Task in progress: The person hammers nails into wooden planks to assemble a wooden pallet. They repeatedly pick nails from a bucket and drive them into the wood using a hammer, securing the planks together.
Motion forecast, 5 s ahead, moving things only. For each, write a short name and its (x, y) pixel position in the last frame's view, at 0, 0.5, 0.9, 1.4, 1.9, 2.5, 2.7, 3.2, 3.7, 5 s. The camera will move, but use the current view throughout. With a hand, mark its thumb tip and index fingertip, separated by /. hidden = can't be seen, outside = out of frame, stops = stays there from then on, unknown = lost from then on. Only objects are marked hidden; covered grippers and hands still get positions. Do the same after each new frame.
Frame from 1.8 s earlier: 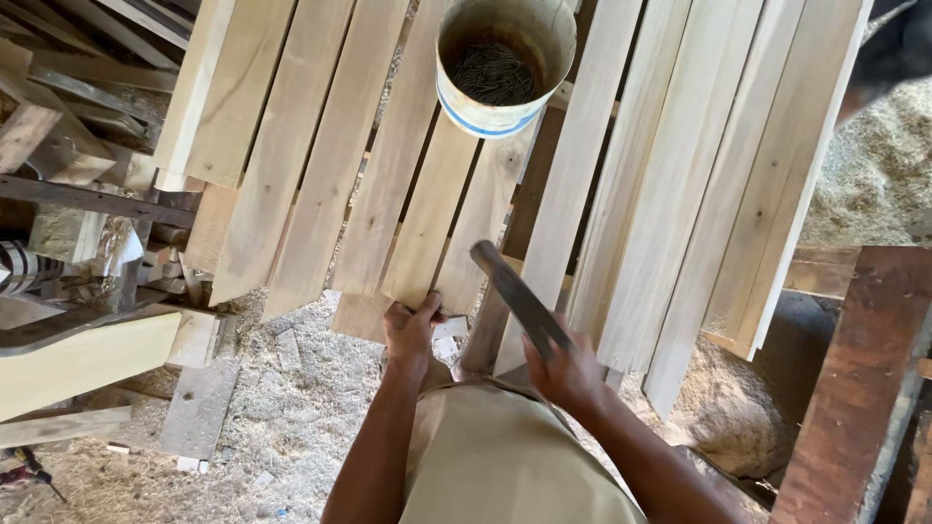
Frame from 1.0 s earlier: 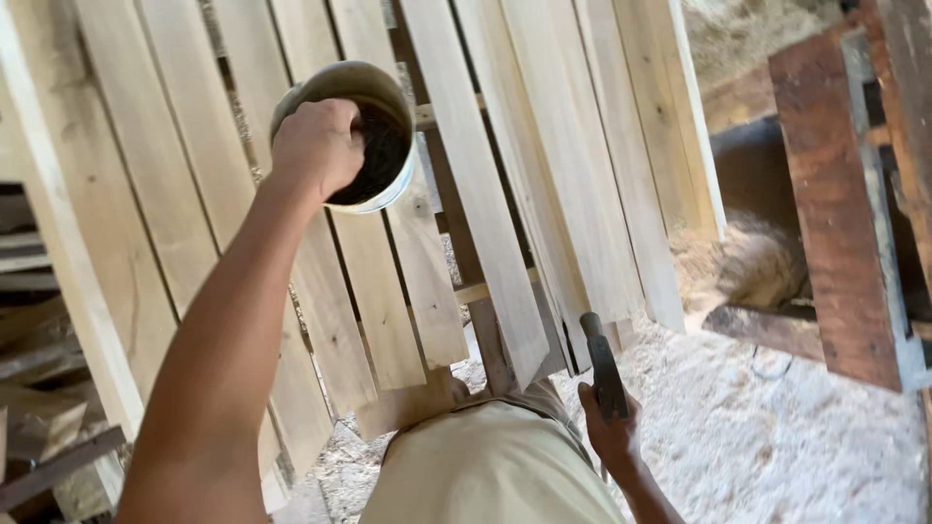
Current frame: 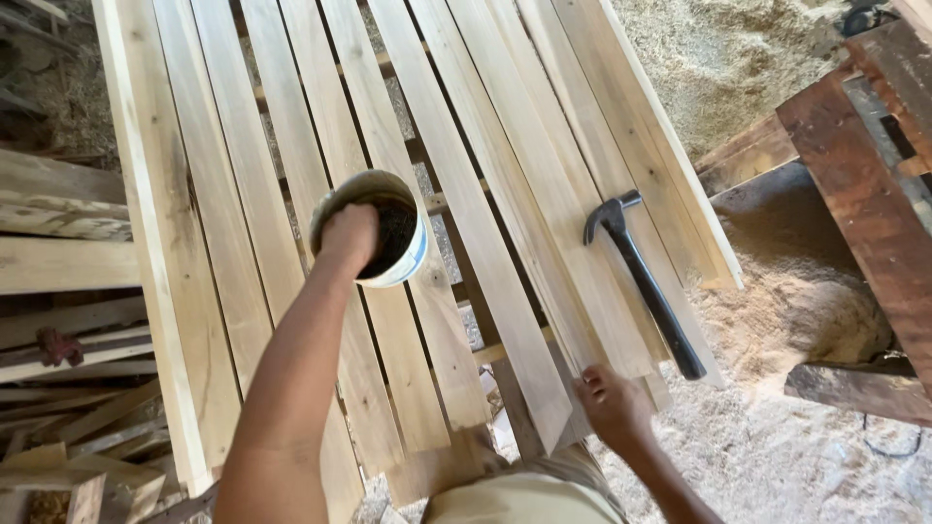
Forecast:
black claw hammer: (642, 277) (642, 277) (642, 277) (642, 277) (642, 277) (642, 277) (644, 270) (669, 265) (668, 270) (683, 265)
pale wooden plank with angled end: (473, 211) (480, 255) (469, 257) (469, 259) (477, 267) (478, 263) (466, 244) (473, 256) stops
small metal nail: hidden (390, 335) (444, 405) (482, 387) (504, 372) (509, 358) stops
left hand: (365, 221)/(368, 218) (391, 331)/(389, 331) (449, 409)/(449, 393) (490, 393)/(487, 377) (503, 378)/(501, 366) (511, 363)/(509, 356) (503, 361)/(498, 354) stops
right hand: (577, 369)/(586, 368) (536, 405)/(559, 381) (526, 413)/(542, 390) (527, 416)/(543, 395) (548, 415)/(544, 400) (614, 302)/(616, 299) (626, 272)/(644, 246) (650, 264)/(649, 247) (646, 263)/(651, 254) (651, 264)/(658, 260)

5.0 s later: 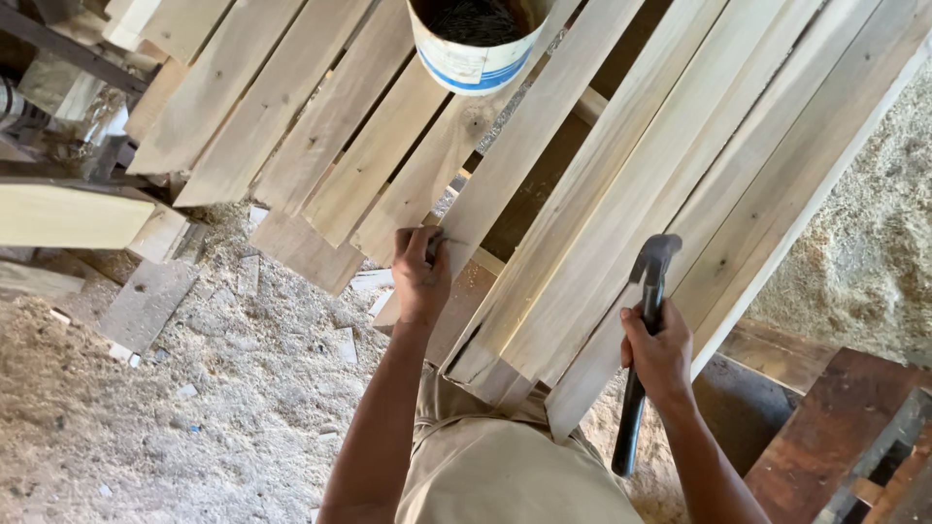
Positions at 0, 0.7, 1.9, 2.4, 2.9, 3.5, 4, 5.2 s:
black claw hammer: (642, 342) (519, 300) (526, 288) (511, 284) (609, 327) (632, 354) (633, 353) (617, 349)
small metal nail: (440, 239) (438, 241) (438, 241) (437, 239) (431, 237) (435, 259) (443, 244) (453, 235)
left hand: (442, 240)/(438, 229) (439, 240)/(433, 239) (438, 240)/(434, 238) (436, 243)/(433, 240) (432, 242)/(434, 232) (431, 268)/(437, 259) (441, 258)/(441, 242) (448, 237)/(451, 231)
right hand: (624, 312)/(632, 316) (498, 300)/(510, 294) (506, 300)/(519, 281) (493, 298)/(508, 293) (589, 317)/(591, 326) (626, 333)/(621, 351) (622, 333)/(620, 350) (606, 329)/(607, 346)

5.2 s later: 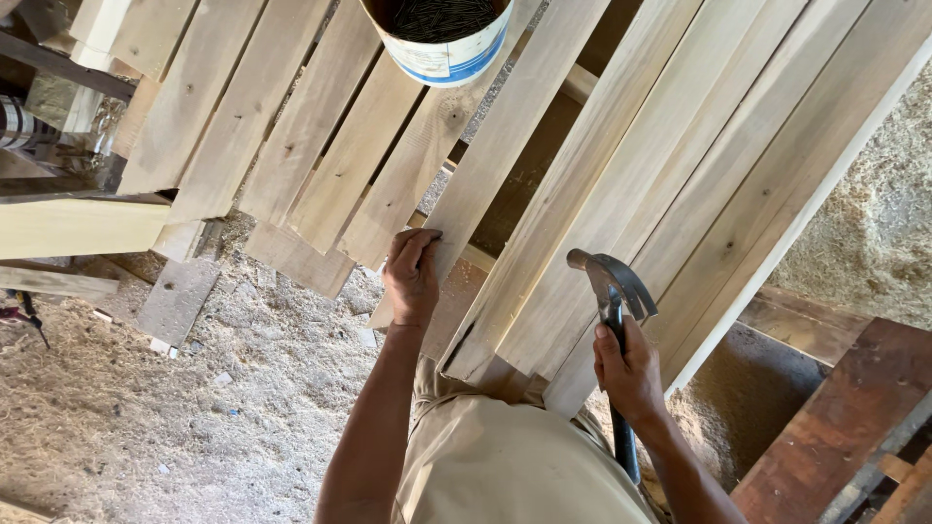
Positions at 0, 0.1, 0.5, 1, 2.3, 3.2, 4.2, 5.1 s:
black claw hammer: (616, 342) (612, 342) (591, 338) (495, 300) (582, 337) (540, 319) (531, 312) (508, 300)
pale wooden plank with angled end: (494, 151) (494, 151) (494, 151) (494, 151) (493, 136) (496, 93) stops
left hand: (432, 240)/(434, 234) (433, 240)/(434, 234) (434, 244)/(438, 235) (433, 245)/(435, 238) (435, 294)/(380, 243) (430, 280)/(380, 244) (435, 283)/(394, 243) (432, 280)/(393, 241)
right hand: (598, 327)/(600, 343) (594, 327)/(598, 343) (573, 327)/(576, 340) (490, 319)/(504, 302) (563, 333)/(568, 335) (520, 318)/(523, 304) (513, 316)/(521, 289) (489, 306)/(491, 271)

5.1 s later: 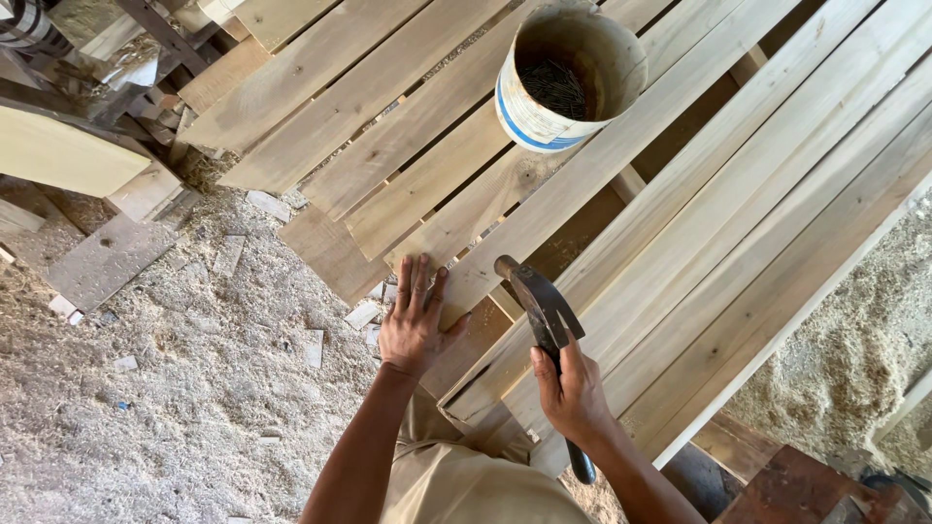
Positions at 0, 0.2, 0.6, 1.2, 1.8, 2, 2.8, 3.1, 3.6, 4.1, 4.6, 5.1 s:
black claw hammer: (555, 349) (559, 351) (556, 352) (551, 340) (582, 365) (518, 293) (575, 362) (559, 364) (573, 367) (576, 469) (596, 446) (660, 377)
left hand: (464, 312)/(442, 266) (465, 312)/(442, 264) (465, 313)/(441, 265) (464, 317)/(441, 270) (463, 316)/(442, 268) (462, 315)/(442, 265) (465, 314)/(442, 266) (464, 311)/(441, 264) (450, 293)/(438, 253) (555, 70)/(559, 68) (523, 85)/(519, 85) (523, 87)/(532, 84)
right hand: (536, 350)/(544, 319) (538, 351)/(549, 314) (536, 358)/(545, 329) (533, 356)/(548, 329) (553, 373)/(566, 341) (514, 327)/(526, 320) (555, 360)/(562, 344) (536, 365)/(543, 344) (566, 371)/(577, 365) (572, 462)/(595, 468) (604, 445)/(629, 453) (670, 382)/(693, 384)

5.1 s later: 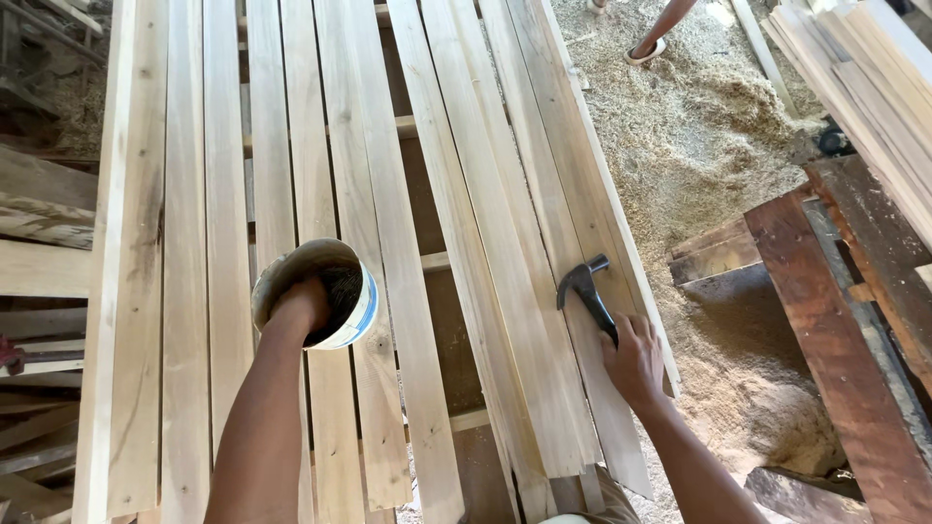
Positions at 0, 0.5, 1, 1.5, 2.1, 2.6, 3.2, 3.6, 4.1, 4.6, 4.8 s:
pale wooden plank with streaked grain: (466, 255) (466, 255) (480, 300) (469, 312) (455, 342) (449, 345) (450, 342) stops
left hand: (317, 312)/(321, 300) (389, 432)/(408, 435) (531, 511)/(536, 508) (513, 508)/(518, 504) (502, 515)/(508, 513) (488, 515)/(495, 512) (477, 516)/(487, 514) (476, 516)/(486, 515) (478, 517)/(485, 514) outside outside/(455, 505)
right hand: (602, 335)/(612, 319) (580, 457)/(587, 457) (581, 458)/(594, 459) (581, 450)/(592, 458) (522, 456)/(520, 440) (493, 444)/(503, 441) stops

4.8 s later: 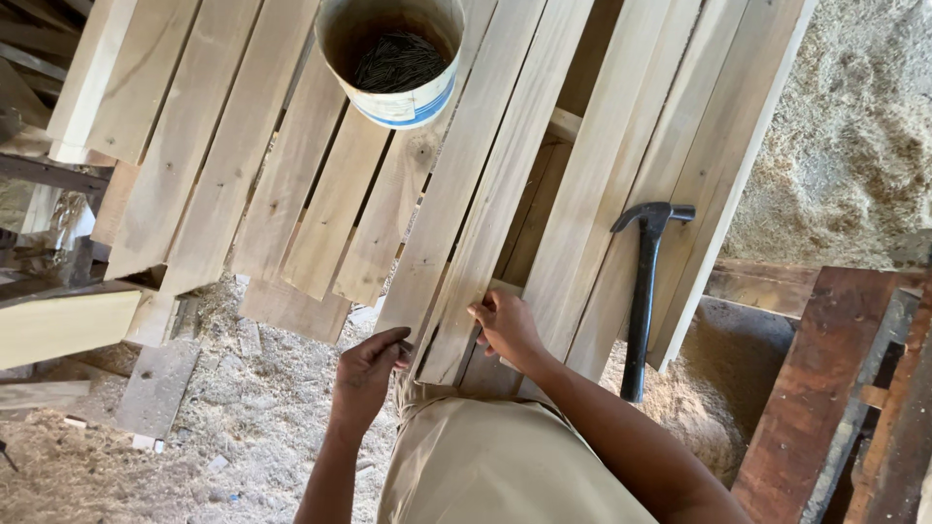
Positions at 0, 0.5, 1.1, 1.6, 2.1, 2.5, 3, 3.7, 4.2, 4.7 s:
black claw hammer: (644, 291) (644, 291) (644, 291) (644, 291) (646, 292) (639, 316) (541, 337) (529, 329) (560, 285) (536, 322)
pale wooden plank with streaked grain: (504, 186) (501, 201) (503, 198) (501, 203) stops
small metal nail: (405, 345) (437, 329) (456, 284) (464, 278) (467, 280) (468, 275) (465, 281) (472, 291) (470, 285) (468, 279)
left hand: (396, 353)/(406, 335) (436, 336)/(438, 324) (455, 287)/(458, 279) (461, 285)/(461, 277) (466, 283)/(466, 274) (466, 287)/(469, 277) (465, 284)/(468, 276) (469, 290)/(469, 281) (477, 318)/(462, 292) (475, 322)/(460, 296)
right hand: (471, 308)/(476, 312) (470, 305)/(476, 316) (471, 309)/(477, 319) (578, 307)/(591, 309) (634, 304)/(663, 290) (621, 329)/(622, 323) (552, 360)/(562, 334) (534, 346)/(545, 336) (548, 291)/(553, 296) (539, 344)/(548, 332)

